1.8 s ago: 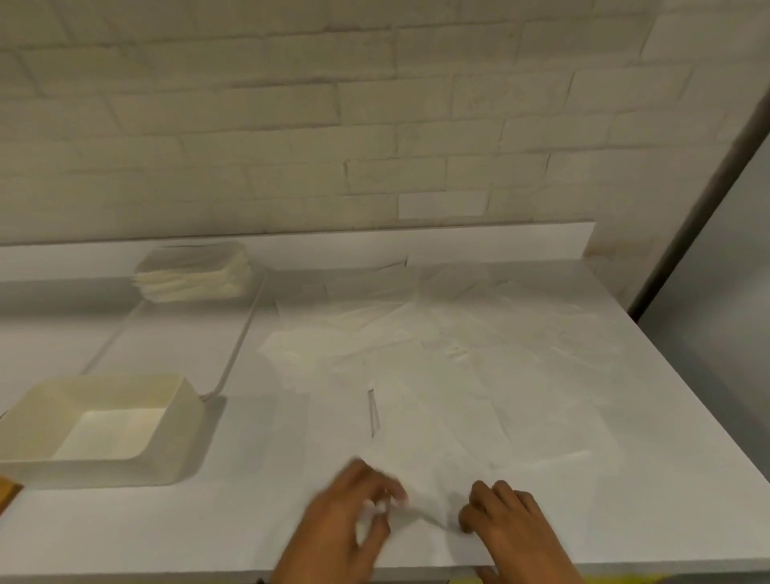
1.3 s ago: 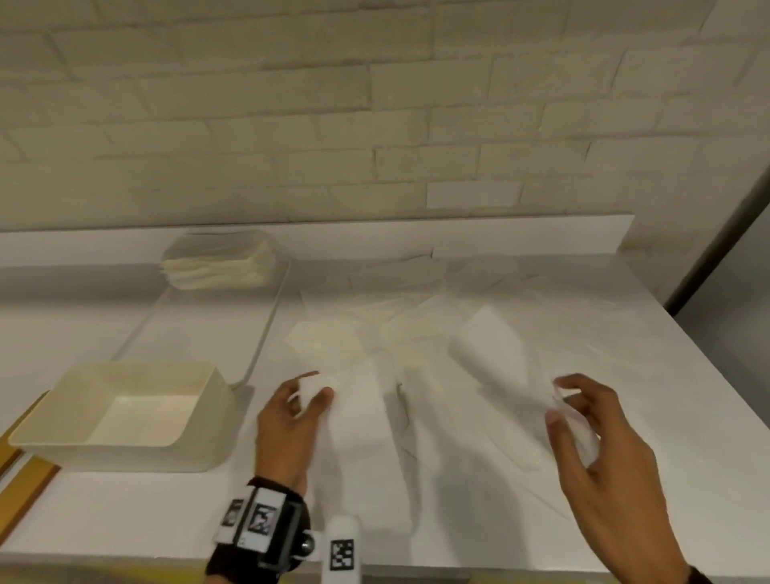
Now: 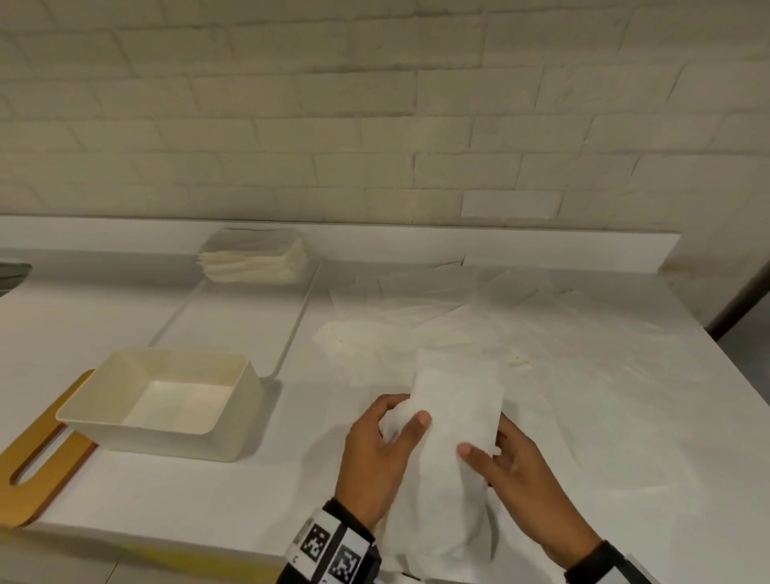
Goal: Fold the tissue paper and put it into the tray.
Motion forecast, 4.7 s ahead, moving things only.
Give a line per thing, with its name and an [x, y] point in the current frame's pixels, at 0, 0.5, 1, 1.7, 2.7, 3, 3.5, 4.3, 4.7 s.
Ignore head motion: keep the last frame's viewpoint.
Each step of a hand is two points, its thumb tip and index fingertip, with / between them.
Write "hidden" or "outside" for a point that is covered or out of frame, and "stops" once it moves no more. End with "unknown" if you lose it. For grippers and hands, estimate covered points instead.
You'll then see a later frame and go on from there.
white tissue paper sheets: [451, 452] [460, 482] [466, 459] [463, 417] [431, 455] [218, 394] [155, 401] [190, 393] [190, 393]
left hand: [427, 413]/[421, 400] [414, 422]/[408, 425] [450, 452]/[457, 427] [459, 435]/[452, 400] [419, 445]/[421, 422] [166, 372]/[155, 343] [122, 389]/[126, 366] [158, 401]/[153, 414] [178, 418]/[187, 414]
right hand: [465, 440]/[461, 409] [503, 430]/[500, 433] [488, 424]/[485, 414] [487, 450]/[484, 407] [454, 475]/[441, 458] [287, 371]/[271, 351] [231, 354]/[198, 337] [443, 476]/[432, 439] [460, 426]/[445, 391]

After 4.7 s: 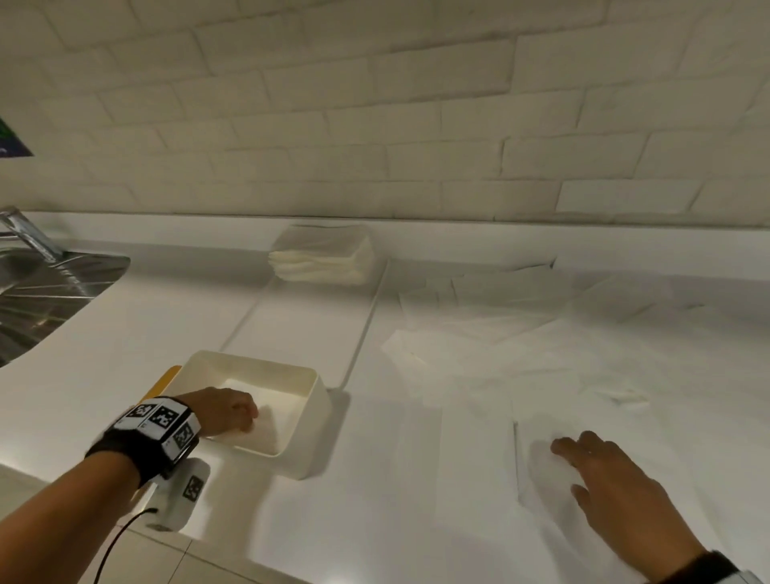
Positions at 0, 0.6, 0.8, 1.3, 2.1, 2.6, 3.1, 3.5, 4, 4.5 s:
white tissue paper sheets: [565, 464] [602, 443] [572, 465] [466, 453] [428, 410] [562, 461] [471, 434] [497, 399] [473, 420] [360, 393]
left hand: [250, 427]/[257, 421] [558, 441]/[530, 403] [555, 453]/[566, 477] [472, 445]/[441, 405] [448, 403]/[431, 368] [575, 439]/[561, 409] [474, 434]/[460, 381] [461, 408]/[474, 366] [480, 437]/[481, 423] [322, 373]/[314, 355]
right hand: [559, 477]/[539, 431] [653, 442]/[632, 421] [602, 447]/[597, 439] [539, 490]/[528, 466] [581, 481]/[574, 471] [626, 399]/[610, 394] [496, 446]/[496, 401] [497, 405]/[499, 373] [499, 457]/[489, 421] [407, 421]/[394, 388]

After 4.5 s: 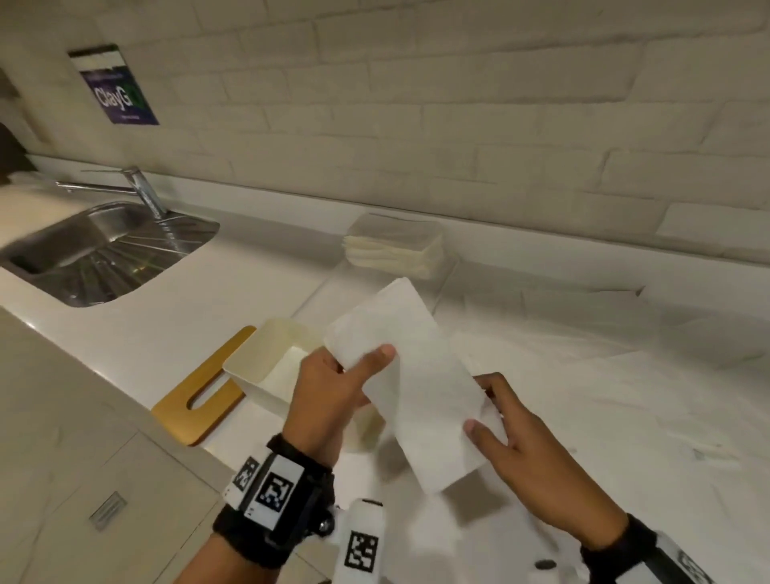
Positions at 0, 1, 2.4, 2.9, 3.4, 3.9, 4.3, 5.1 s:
white tissue paper sheets: [415, 383] [294, 379] stops
white tissue paper sheets: hidden hidden [625, 527] [673, 530] [570, 492] [541, 469] [558, 456] [634, 490]
left hand: [391, 354]/[384, 336] [337, 365]/[345, 357] [618, 502]/[605, 502] [659, 512]/[654, 498] [561, 483]/[531, 417] [524, 452]/[508, 421] [542, 452]/[529, 449] [640, 455]/[625, 444]
right hand: [467, 417]/[458, 383] [576, 484]/[588, 459] [682, 528]/[664, 483] outside/[741, 541] [629, 571]/[659, 441] [605, 474]/[592, 460] [620, 451]/[637, 440] [673, 480]/[672, 441]

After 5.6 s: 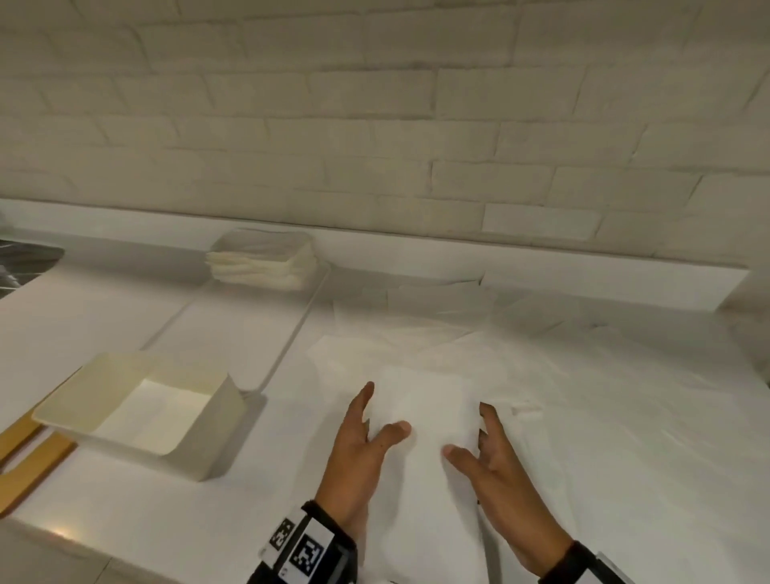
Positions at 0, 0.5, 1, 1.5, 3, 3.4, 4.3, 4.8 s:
white tissue paper sheets: [427, 464] [414, 419] [418, 433] [416, 437] [142, 406] [151, 417] stops
white tissue paper sheets: hidden hidden hidden hidden hidden hidden [606, 498] [595, 454]
left hand: [413, 428]/[393, 384] [396, 438]/[394, 404] [384, 439]/[394, 414] [397, 446]/[394, 428] [100, 395]/[110, 347] [136, 413]/[129, 425] [574, 477]/[563, 479] [601, 418]/[594, 402]
right hand: [444, 448]/[451, 399] [427, 439]/[422, 396] [425, 430]/[432, 403] [434, 448]/[429, 416] [187, 428]/[180, 400] [341, 375]/[341, 351] [633, 521]/[652, 482] [643, 496]/[648, 468]

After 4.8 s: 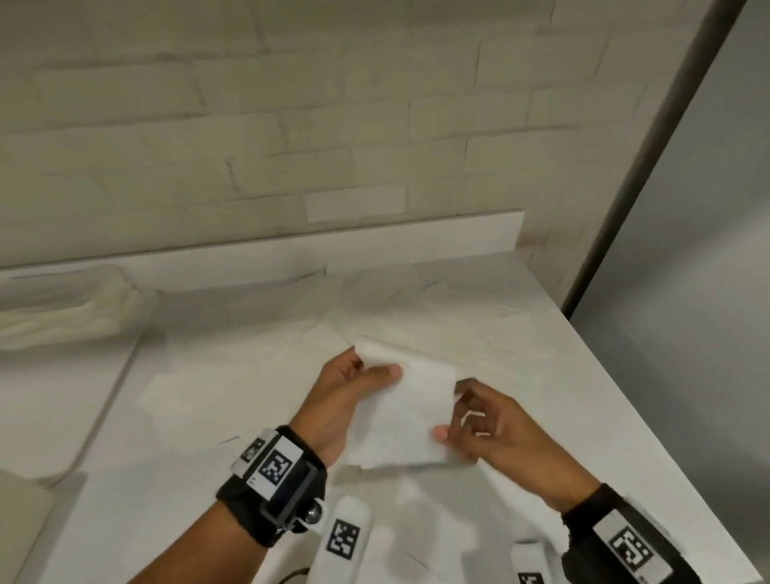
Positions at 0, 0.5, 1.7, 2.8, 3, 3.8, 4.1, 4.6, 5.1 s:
white tissue paper sheets: [403, 407] [285, 419] [381, 426] [361, 434] [298, 452] [123, 465] [139, 444] [103, 446] outside
left hand: [401, 374]/[398, 360] [274, 412]/[291, 394] [342, 382]/[367, 387] [349, 404]/[347, 391] [291, 449]/[307, 433] [127, 483]/[133, 444] [141, 469]/[153, 438] [130, 469]/[134, 451] outside
right hand: [431, 431]/[436, 405] [430, 529]/[418, 524] [428, 360]/[424, 365] [387, 416]/[387, 388] [313, 438]/[297, 398] [163, 481]/[116, 444] [170, 472]/[144, 443] [157, 481]/[138, 456] outside

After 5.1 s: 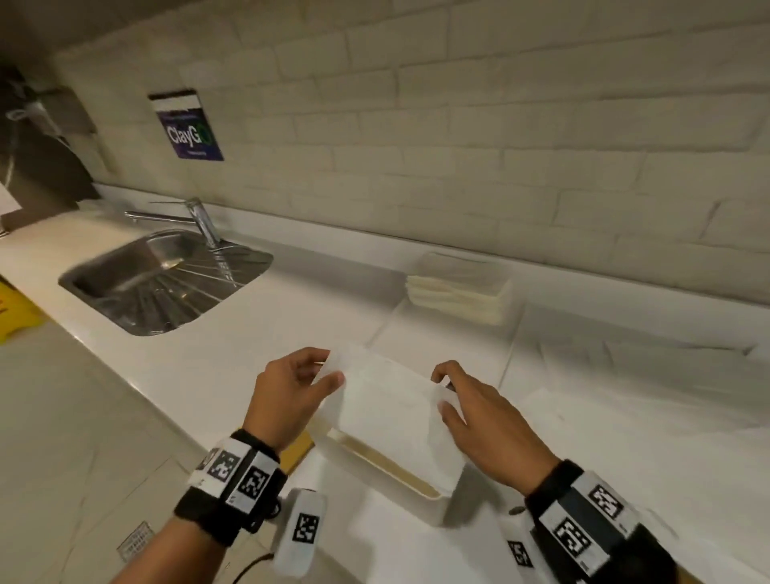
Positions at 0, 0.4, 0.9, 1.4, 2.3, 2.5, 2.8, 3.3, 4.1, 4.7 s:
white tissue paper sheets: [387, 415] [395, 438] stops
white tissue paper sheets: hidden hidden hidden hidden outside outside outside outside outside [721, 553]
left hand: [345, 378]/[339, 363] [355, 409]/[359, 383] [365, 411]/[362, 367] outside/[769, 476] outside outside outside outside outside [675, 507]/[710, 477]
right hand: [441, 398]/[431, 380] [452, 422]/[438, 402] [715, 507]/[710, 476] [740, 506]/[724, 498] outside outside outside outside outside [750, 521]/[751, 489]

